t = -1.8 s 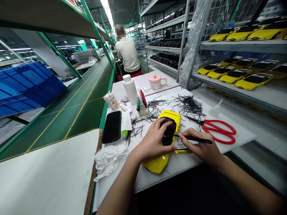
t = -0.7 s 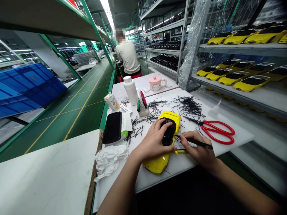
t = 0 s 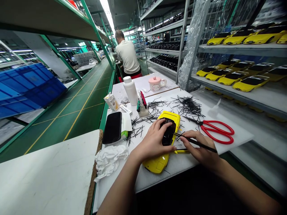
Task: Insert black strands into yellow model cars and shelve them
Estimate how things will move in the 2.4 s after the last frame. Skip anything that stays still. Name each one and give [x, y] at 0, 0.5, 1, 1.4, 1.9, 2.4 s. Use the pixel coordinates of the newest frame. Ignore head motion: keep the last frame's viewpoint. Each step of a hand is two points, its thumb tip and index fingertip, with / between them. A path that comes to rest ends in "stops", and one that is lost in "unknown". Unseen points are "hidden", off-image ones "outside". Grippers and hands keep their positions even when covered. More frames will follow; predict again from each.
yellow model car: [163, 142] [163, 142] [163, 142] [164, 142] [160, 140] [157, 139]
black tweezers: [196, 143] [214, 125] [192, 126] [196, 124] stops
left hand: [177, 151]/[175, 125] [183, 158]/[176, 125] [182, 161]/[175, 123] [179, 158]/[173, 122] [170, 138]/[165, 115] [159, 125]/[153, 112]
right hand: [183, 139]/[183, 139] [201, 129]/[201, 132] [188, 129]/[192, 130] [187, 153]/[193, 151] [200, 147]/[183, 146] unknown

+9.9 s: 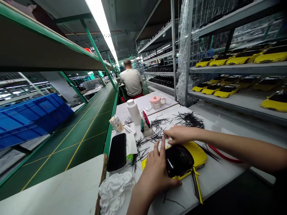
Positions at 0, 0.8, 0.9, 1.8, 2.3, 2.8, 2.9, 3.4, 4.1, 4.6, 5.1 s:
yellow model car: [177, 161] [177, 156] [177, 157] [171, 158] [171, 158] [167, 156] [166, 155] [169, 156] [169, 156] [171, 155] [172, 153]
black tweezers: [207, 152] [203, 146] [201, 145] [191, 157] [184, 159] [173, 152] [172, 155] [180, 164] [186, 165] [187, 161] [191, 156]
left hand: [181, 188]/[163, 139] [178, 177]/[166, 138] [178, 178]/[166, 139] [167, 181]/[166, 146] [163, 175]/[162, 144] [160, 171]/[158, 142] [160, 171]/[157, 142] [160, 172]/[158, 142] [160, 171]/[157, 142] [160, 168]/[157, 141] [160, 166]/[158, 141]
right hand: [170, 142]/[168, 140] [205, 151]/[199, 147] [206, 149]/[200, 146] [183, 166]/[179, 164] [176, 164]/[173, 165] [169, 160]/[167, 161] [169, 161]/[167, 163] [175, 166]/[169, 166] [177, 167]/[172, 166] [176, 164]/[173, 163] [180, 161]/[178, 160]

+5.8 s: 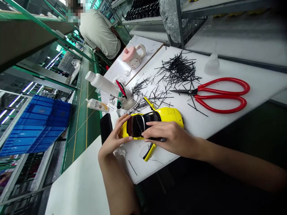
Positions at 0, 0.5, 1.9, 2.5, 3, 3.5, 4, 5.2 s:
black tweezers: [155, 139] [154, 143] [155, 148] [157, 145] [158, 147] [157, 153] [159, 147] [162, 153]
right hand: [147, 138]/[146, 144] [148, 140]/[143, 144] [149, 143]/[142, 149] [148, 144]/[145, 148] [149, 147]/[145, 150] [153, 147]/[146, 151] [149, 147]/[147, 151] [154, 150]/[149, 156]

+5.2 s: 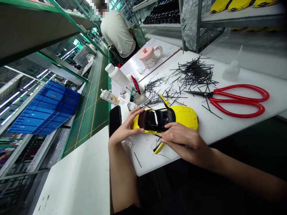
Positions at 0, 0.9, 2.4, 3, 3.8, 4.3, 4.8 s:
black tweezers: [175, 143] [187, 120] [172, 140] [177, 134] [175, 131] [177, 132] [181, 127]
thin black strand: hidden hidden [149, 135] [155, 134] [159, 139] [160, 140] [156, 136]
left hand: [145, 130]/[145, 111] [148, 130]/[145, 113] [145, 144]/[139, 150] [142, 136]/[140, 132] [148, 130]/[145, 133] [149, 131]/[148, 137] [150, 135]/[148, 144]
right hand: [167, 140]/[162, 144] [169, 125]/[171, 127] [167, 136]/[158, 139] [167, 135]/[161, 136] [165, 134]/[161, 133] [166, 136]/[161, 134] [170, 133]/[169, 129]

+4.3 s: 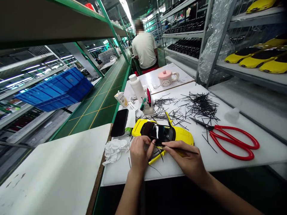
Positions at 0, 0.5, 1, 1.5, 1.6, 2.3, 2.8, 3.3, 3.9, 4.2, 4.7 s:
black tweezers: [178, 149] [183, 147] [196, 126] [194, 136] [194, 136] [194, 136] [194, 136] [194, 136] [194, 136] [194, 136] hidden
thin black strand: hidden hidden hidden hidden hidden [181, 116] [167, 121] [159, 130] [158, 131] [159, 131] [161, 131]
left hand: [152, 141]/[149, 146] [152, 145]/[148, 152] [155, 140]/[146, 140] [153, 140]/[144, 138] [153, 138]/[144, 137] [158, 132]/[146, 135] [157, 132]/[146, 135] [159, 133]/[146, 137] stops
right hand: [167, 150]/[164, 147] [171, 148]/[172, 145] [195, 132]/[195, 135] [188, 117]/[188, 120] [186, 112]/[185, 115] [184, 114]/[184, 116] [168, 123]/[172, 124] [159, 133]/[164, 133] [158, 133]/[164, 134] [158, 133]/[163, 133] [164, 133]/[167, 135]

